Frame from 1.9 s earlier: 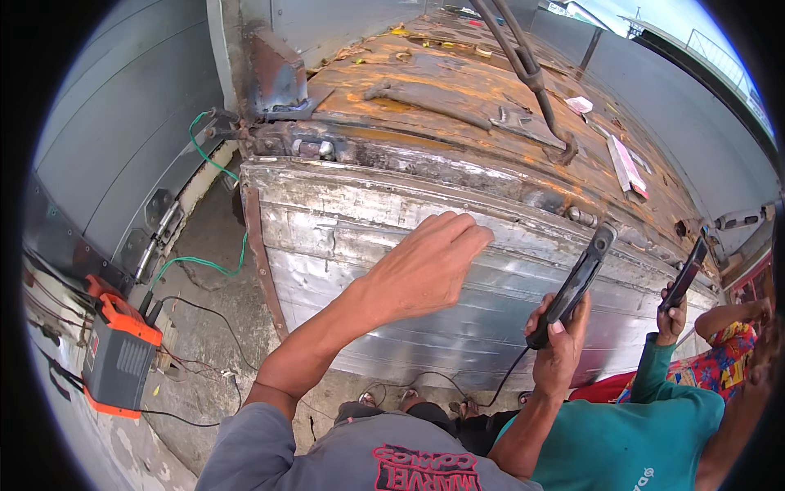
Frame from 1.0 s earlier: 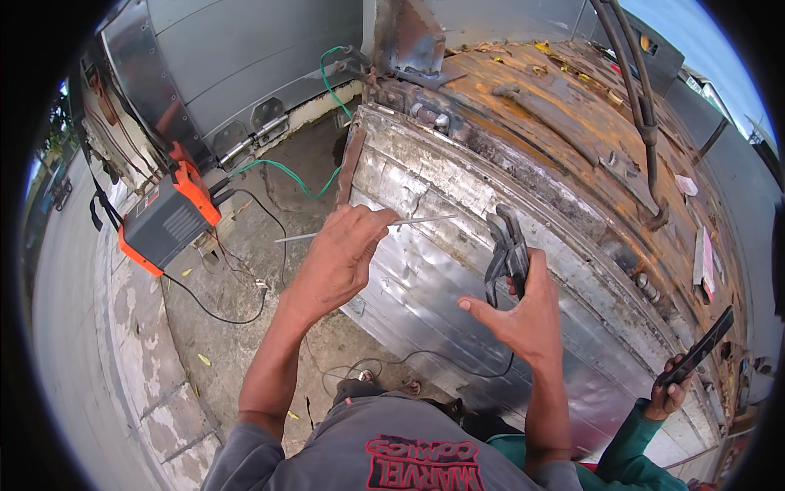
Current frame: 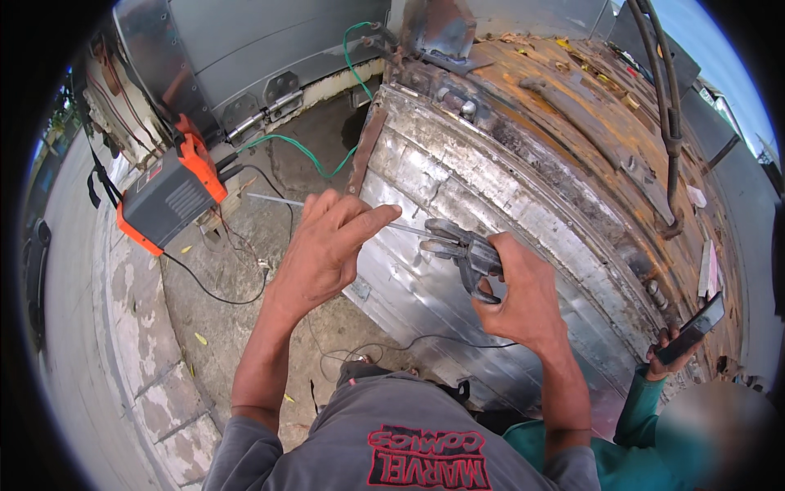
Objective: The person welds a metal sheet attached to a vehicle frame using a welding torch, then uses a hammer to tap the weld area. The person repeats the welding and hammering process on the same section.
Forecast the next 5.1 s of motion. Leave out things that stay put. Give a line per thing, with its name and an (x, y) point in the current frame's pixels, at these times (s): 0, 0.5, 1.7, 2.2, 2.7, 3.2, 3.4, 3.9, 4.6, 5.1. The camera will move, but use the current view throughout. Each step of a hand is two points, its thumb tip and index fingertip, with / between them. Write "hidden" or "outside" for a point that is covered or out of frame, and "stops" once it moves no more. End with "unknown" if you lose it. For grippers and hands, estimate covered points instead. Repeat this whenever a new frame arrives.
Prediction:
black electrode holder: (476, 255) (518, 288) (492, 151) (486, 147) (480, 141) (483, 148) (487, 151) (486, 150) (479, 153) (477, 150)
thin welding rod: (341, 215) (351, 135) (447, 74) (442, 78) (437, 74) (442, 75) (445, 77) (442, 75) (437, 79) (435, 77)
left hand: (353, 234)/(394, 211) (423, 196)/(440, 156) (453, 186)/(472, 192) (456, 180)/(470, 188) (452, 176)/(467, 182) (452, 174)/(461, 188) (455, 177)/(463, 188) (448, 176)/(466, 184) (447, 175)/(464, 175) (447, 175)/(460, 177)
right hand: (481, 285)/(489, 248) (464, 345)/(511, 263) (465, 192)/(511, 138) (467, 190)/(503, 134) (461, 186)/(500, 129) (457, 187)/(502, 134) (461, 190)/(505, 139) (459, 187)/(503, 139) (454, 193)/(497, 139) (454, 191)/(495, 137)

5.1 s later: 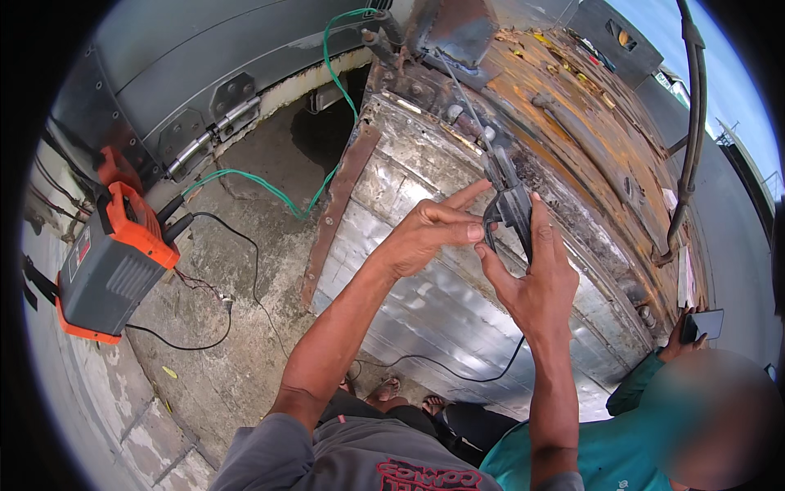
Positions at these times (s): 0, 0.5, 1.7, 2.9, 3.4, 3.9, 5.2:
black electrode holder: (514, 204) (515, 199) (534, 204) (531, 214) (521, 198) stops
thin welding rod: (464, 98) (463, 96) (483, 98) (480, 98) (469, 93) stops
right hand: (483, 250)/(538, 191) (482, 244)/(538, 186) (492, 242)/(536, 201) (491, 252)/(547, 205) (483, 238)/(533, 192) stops

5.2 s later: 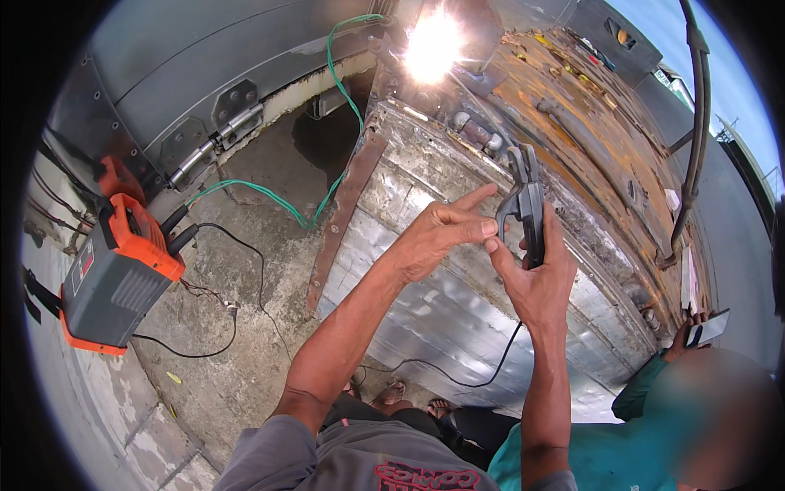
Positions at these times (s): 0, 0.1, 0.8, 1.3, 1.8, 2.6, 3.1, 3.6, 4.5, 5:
black electrode holder: (529, 203) (528, 202) (530, 197) (528, 193) (527, 194) (527, 191) (527, 189) stops
right hand: (491, 242)/(540, 194) (491, 240)/(541, 192) (490, 236)/(541, 195) (490, 233)/(539, 191) (491, 234)/(540, 194) (491, 230)/(540, 188) (490, 229)/(541, 189) stops

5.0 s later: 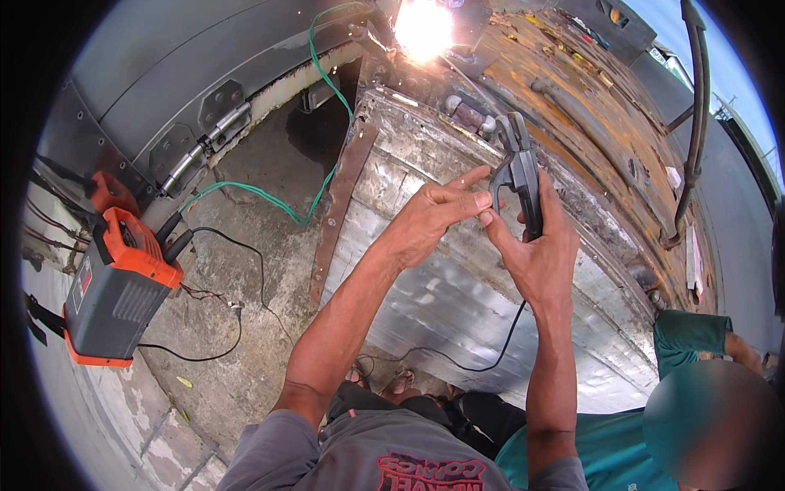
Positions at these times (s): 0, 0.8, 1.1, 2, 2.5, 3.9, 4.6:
left hand: (482, 201)/(490, 217) (482, 201)/(489, 221) (480, 200)/(488, 221) (480, 195)/(490, 215) (480, 194)/(488, 219) (480, 194)/(489, 216) (479, 185)/(487, 193)

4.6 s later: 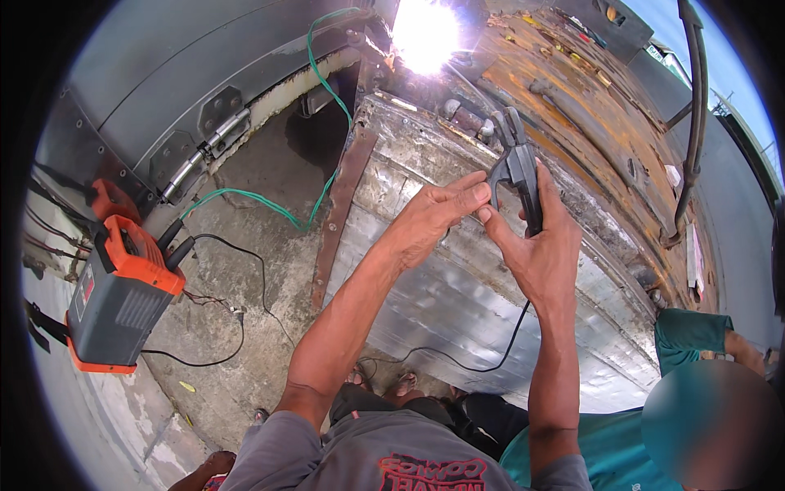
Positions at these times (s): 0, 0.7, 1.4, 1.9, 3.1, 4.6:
black electrode holder: (520, 168) (522, 163) (543, 176) (526, 177) (519, 170) (519, 166)
thin welding rod: (472, 88) (475, 87) (483, 60) (479, 86) (472, 86) (472, 83)
right hand: (486, 216)/(537, 168) (488, 211)/(540, 167) (496, 220)/(555, 169) (488, 220)/(541, 168) (485, 213)/(535, 165) (485, 208)/(534, 163)

